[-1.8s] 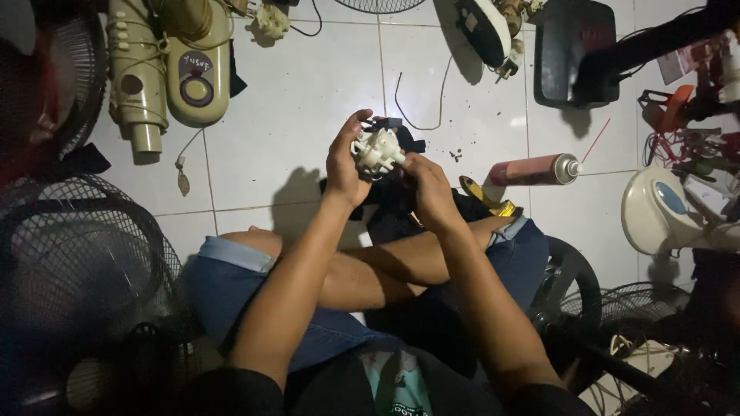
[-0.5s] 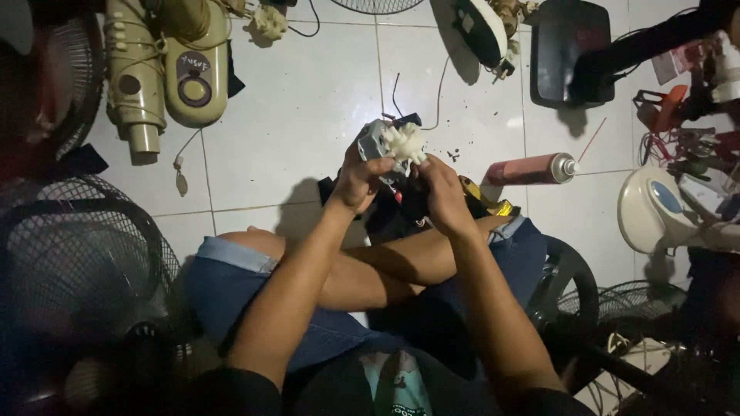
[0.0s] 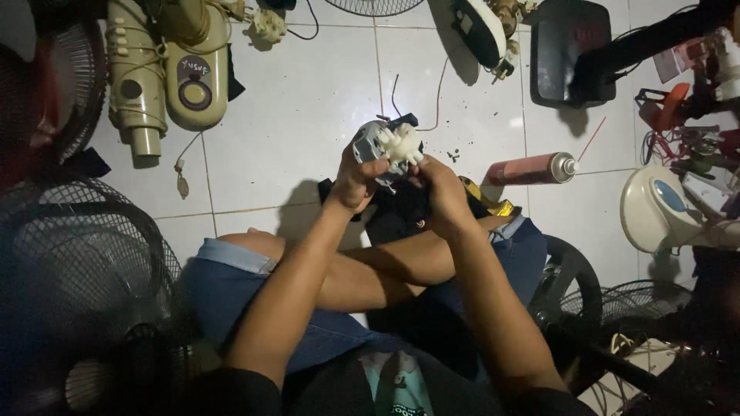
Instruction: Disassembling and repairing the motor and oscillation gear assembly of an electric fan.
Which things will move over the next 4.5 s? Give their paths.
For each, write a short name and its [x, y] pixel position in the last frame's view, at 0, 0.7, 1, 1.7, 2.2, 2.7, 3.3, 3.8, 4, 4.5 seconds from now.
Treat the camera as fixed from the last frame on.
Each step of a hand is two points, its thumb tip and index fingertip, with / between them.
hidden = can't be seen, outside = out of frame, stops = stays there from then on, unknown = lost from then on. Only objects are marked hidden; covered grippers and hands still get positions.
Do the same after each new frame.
fan motor with white gearbox: [387, 148] [398, 157] [409, 156] [425, 166] [424, 168] [426, 168] [423, 170] [464, 117] [468, 103] [529, 95]
small black rag: hidden hidden hidden hidden hidden hidden hidden [439, 176] [447, 155] [468, 130]
left hand: [390, 162]/[386, 127] [404, 187]/[391, 128] [398, 185]/[398, 139] [410, 163]/[412, 157] [406, 157]/[402, 174] [401, 155]/[402, 163] [402, 158]/[401, 164] [364, 139]/[361, 134] [369, 145]/[365, 140] [383, 149]/[379, 146]
right hand: [421, 161]/[412, 172] [438, 163]/[434, 151] [398, 195]/[418, 151] [397, 195]/[430, 141] [394, 197]/[426, 145] [403, 194]/[438, 143] [397, 194]/[433, 142] [464, 128]/[456, 130] [477, 105]/[459, 108] [517, 91]/[517, 111]

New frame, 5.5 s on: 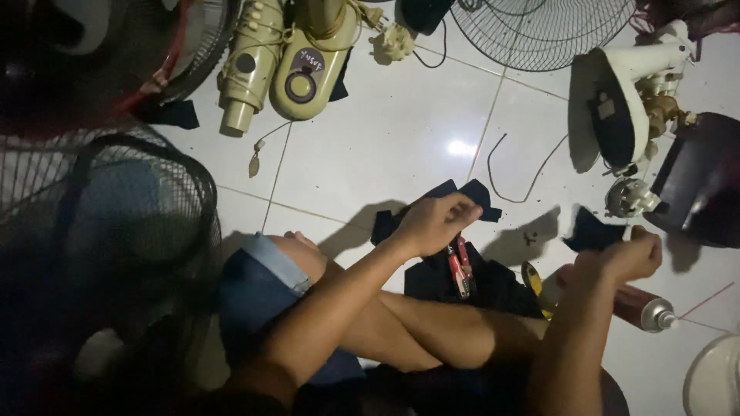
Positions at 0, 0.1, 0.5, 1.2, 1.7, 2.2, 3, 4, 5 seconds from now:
beige fan body with purple label: [317, 49] [317, 49] [317, 49] [317, 49] [317, 49] [317, 49] [307, 37] [324, 48] [414, 187]
small black rag: [592, 232] [588, 241] [495, 214] [506, 237] [458, 231] [456, 233] [450, 231] [453, 224] [532, 232]
left hand: [476, 214]/[472, 214] [472, 210]/[477, 204] [464, 193]/[475, 199] [419, 161]/[455, 163] [421, 185]/[422, 189] [396, 178]/[390, 155] [323, 81]/[264, 48] [328, 112]/[272, 52] [396, 241]/[355, 179]
right hand: [641, 236]/[636, 226] [630, 236]/[645, 226] [455, 218]/[455, 192] [513, 232]/[508, 209] [469, 240]/[452, 221] [459, 219]/[454, 227] [452, 236]/[455, 221] [454, 231]/[457, 216] [542, 240]/[546, 231]

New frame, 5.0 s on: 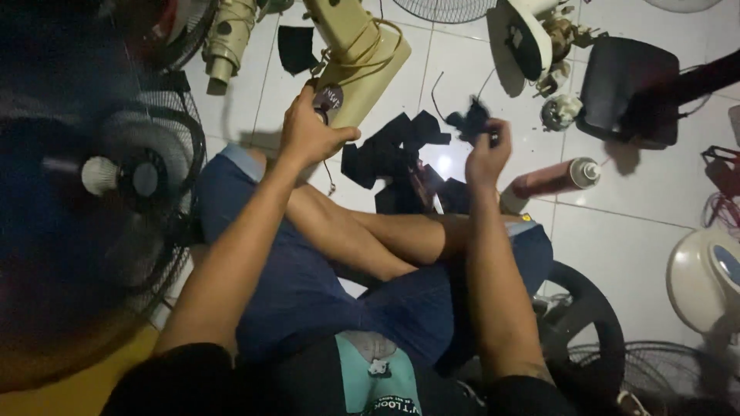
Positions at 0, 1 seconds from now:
beige fan body with purple label: [361, 69] [386, 81]
small black rag: [472, 120] [464, 178]
left hand: [359, 136]/[321, 92] [387, 132]/[359, 103]
right hand: [485, 134]/[486, 123] [385, 167]/[398, 149]

